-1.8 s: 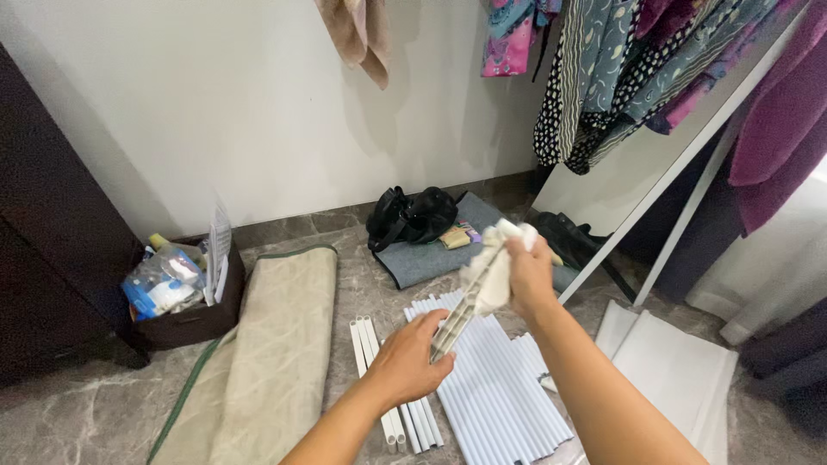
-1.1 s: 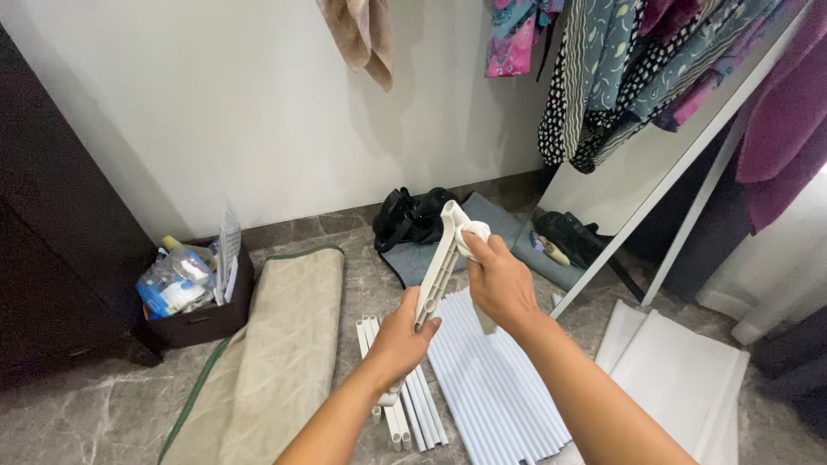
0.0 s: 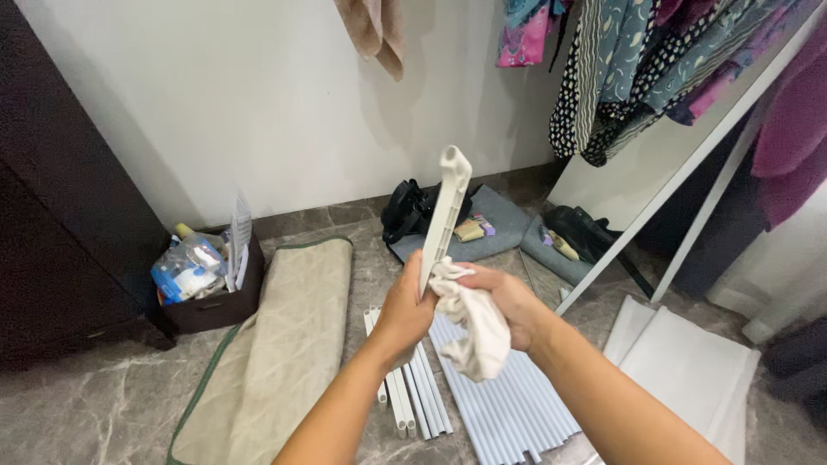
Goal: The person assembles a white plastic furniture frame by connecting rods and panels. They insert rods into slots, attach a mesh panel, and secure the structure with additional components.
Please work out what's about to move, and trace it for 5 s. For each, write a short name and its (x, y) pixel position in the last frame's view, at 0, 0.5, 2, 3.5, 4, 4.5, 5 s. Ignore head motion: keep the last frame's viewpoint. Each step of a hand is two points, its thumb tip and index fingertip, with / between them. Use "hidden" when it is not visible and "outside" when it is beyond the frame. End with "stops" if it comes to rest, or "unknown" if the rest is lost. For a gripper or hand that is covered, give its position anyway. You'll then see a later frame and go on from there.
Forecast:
off-white wiping cloth: (473, 323) (432, 332) (489, 263) (426, 414) (414, 420) (412, 416) (420, 318)
short white plastic side bracket: (432, 258) (360, 242) (426, 269) (374, 367) (380, 373) (379, 366) (363, 370)
short white plastic side bracket: (375, 359) (375, 359) (375, 359) (375, 359) (375, 359) (384, 337) (381, 272)
left hand: (439, 285)/(431, 253) (379, 248)/(376, 243) (425, 308)/(411, 263) (381, 383)/(367, 368) (386, 390)/(374, 375) (386, 375)/(365, 369) (392, 252)/(387, 260)
right hand: (461, 276)/(438, 267) (434, 332)/(412, 314) (494, 227)/(491, 214) (402, 385)/(413, 373) (396, 385)/(408, 383) (393, 380)/(408, 378) (409, 320)/(424, 299)

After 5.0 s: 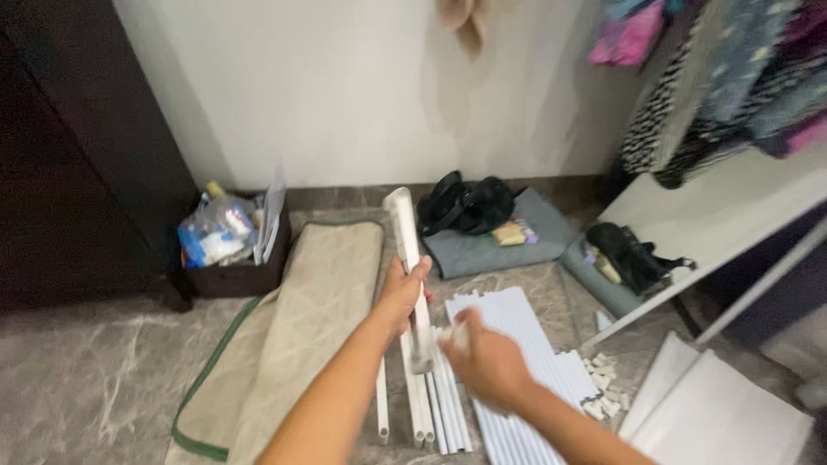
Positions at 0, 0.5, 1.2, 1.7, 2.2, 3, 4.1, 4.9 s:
off-white wiping cloth: (455, 341) (549, 301) (569, 296) (550, 288) (575, 308) (524, 353) (506, 402) (518, 357)
short white plastic side bracket: (412, 278) (494, 309) (490, 308) (484, 292) (482, 292) (471, 268) (421, 250) (418, 248)
left hand: (428, 258)/(419, 264) (534, 310)/(520, 288) (526, 308)/(508, 297) (501, 308)/(483, 287) (502, 306)/(490, 277) (479, 265)/(488, 235) (414, 240)/(432, 232) (412, 233)/(431, 236)
right hand: (442, 341)/(461, 319) (554, 276)/(563, 263) (564, 262)/(582, 253) (532, 278)/(558, 246) (582, 255)/(561, 251) (523, 298)/(511, 272) (484, 341)/(476, 318) (513, 301)/(509, 283)

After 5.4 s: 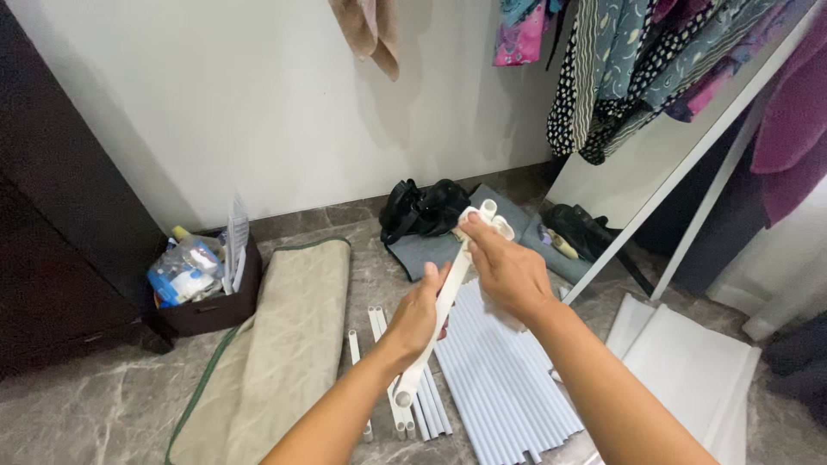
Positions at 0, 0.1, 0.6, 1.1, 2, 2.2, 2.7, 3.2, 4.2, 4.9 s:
off-white wiping cloth: (491, 252) (483, 264) (485, 259) (464, 275) (401, 362) (400, 382) (459, 380) stops
short white plastic side bracket: (445, 300) (443, 299) (438, 294) (441, 296) (390, 306) (391, 333) (390, 363) (390, 364) (384, 364) (384, 364)
white plastic side bracket: (385, 368) (385, 368) (385, 368) (385, 368) (385, 368) (385, 368) (385, 368) (385, 368) (376, 306) (404, 265)
white plastic side bracket: (394, 368) (394, 368) (394, 368) (394, 368) (394, 368) (394, 368) (394, 368) (394, 368) (374, 293) (376, 249)
left hand: (428, 270)/(455, 273) (427, 271)/(455, 276) (453, 286)/(461, 290) (446, 281)/(456, 289) (408, 324)/(380, 314) (406, 352)/(393, 352) (403, 377)/(393, 378) (401, 379)/(394, 383) (397, 374)/(394, 377) (444, 287)/(441, 287)
right hand: (471, 250)/(463, 226) (462, 256)/(452, 230) (464, 240)/(457, 212) (463, 237)/(458, 226) (394, 371)/(413, 366) (398, 392)/(416, 387) (455, 369)/(466, 363) (455, 375)/(459, 361) (407, 389)/(421, 376) (450, 334)/(468, 298)

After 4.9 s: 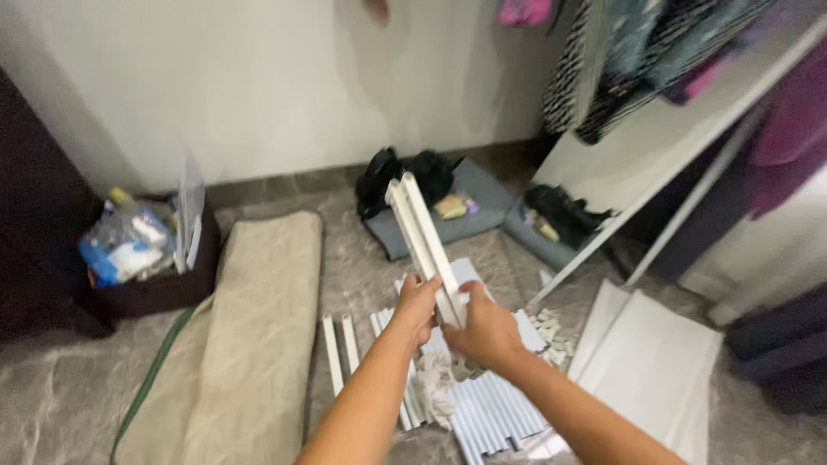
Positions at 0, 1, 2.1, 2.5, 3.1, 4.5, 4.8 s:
white plastic side bracket: (419, 258) (804, 364) outside outside outside outside outside
white plastic side bracket: (437, 254) outside outside outside outside outside outside
left hand: (438, 276)/(432, 275) (810, 379)/(800, 376) outside outside outside outside (705, 445)/(702, 434)
right hand: (447, 329)/(467, 291) outside outside outside outside outside outside

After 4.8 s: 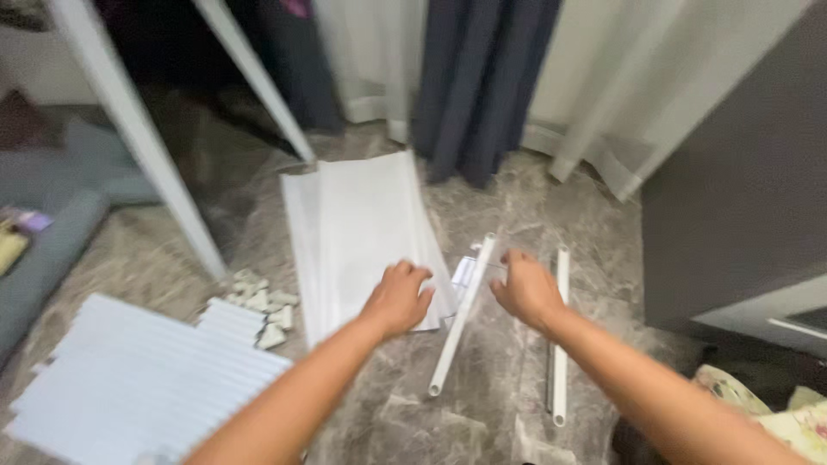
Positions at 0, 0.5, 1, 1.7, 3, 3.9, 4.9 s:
white plastic side bracket: (463, 314) (463, 314) (463, 314) (463, 314) (428, 267) (363, 260) (349, 246)
long white rod: hidden (214, 327) (214, 327) (210, 335) (589, 240) (578, 236) (583, 230)
left hand: (431, 289)/(429, 275) (255, 349)/(262, 349) (263, 353)/(269, 350) (197, 325)/(198, 333) (432, 279)/(421, 272) (363, 248)/(368, 259) (357, 253)/(357, 247)
right hand: (492, 280)/(505, 257) (320, 333)/(318, 331) (308, 357)/(313, 341) (351, 343)/(346, 331) (563, 244)/(562, 235) (535, 238)/(539, 225) (531, 233)/(535, 222)

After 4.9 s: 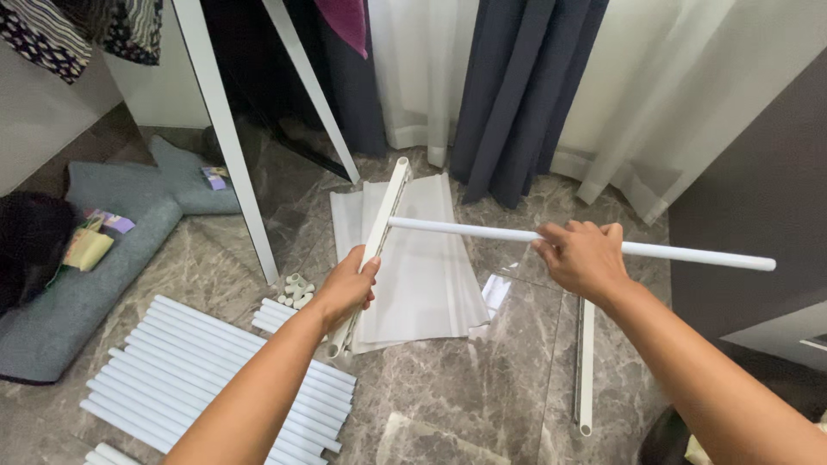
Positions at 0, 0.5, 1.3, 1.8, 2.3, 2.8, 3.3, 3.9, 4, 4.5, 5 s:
white plastic side bracket: (371, 256) (352, 279) (356, 259) (332, 260) (246, 330) (240, 344) (242, 341) (233, 300) (250, 277) (364, 254) (413, 278)
long white rod: (581, 243) (559, 258) (560, 263) (527, 244) (394, 235) (380, 230) (381, 230) (400, 201) (432, 183) (559, 193) (566, 273)
long white rod: hidden hidden hidden hidden (260, 336) (260, 336) (260, 339) (321, 309) (355, 299) (505, 265) (610, 235)
left hand: (377, 263)/(377, 259) (363, 246)/(373, 239) (369, 231)/(375, 214) (348, 247)/(344, 222) (252, 310)/(246, 292) (244, 331)/(232, 316) (246, 327)/(237, 313) (239, 283)/(226, 263) (256, 260)/(246, 238) (378, 211)/(363, 200) (438, 234)/(420, 207)
right hand: (535, 246)/(539, 237) (512, 263)/(517, 250) (507, 256)/(513, 249) (481, 249)/(487, 237) (368, 269)/(359, 255) (334, 363)/(338, 353) (334, 362)/(340, 350) (396, 304)/(393, 293) (444, 284)/(437, 271) (621, 247)/(611, 228) (671, 192)/(672, 187)

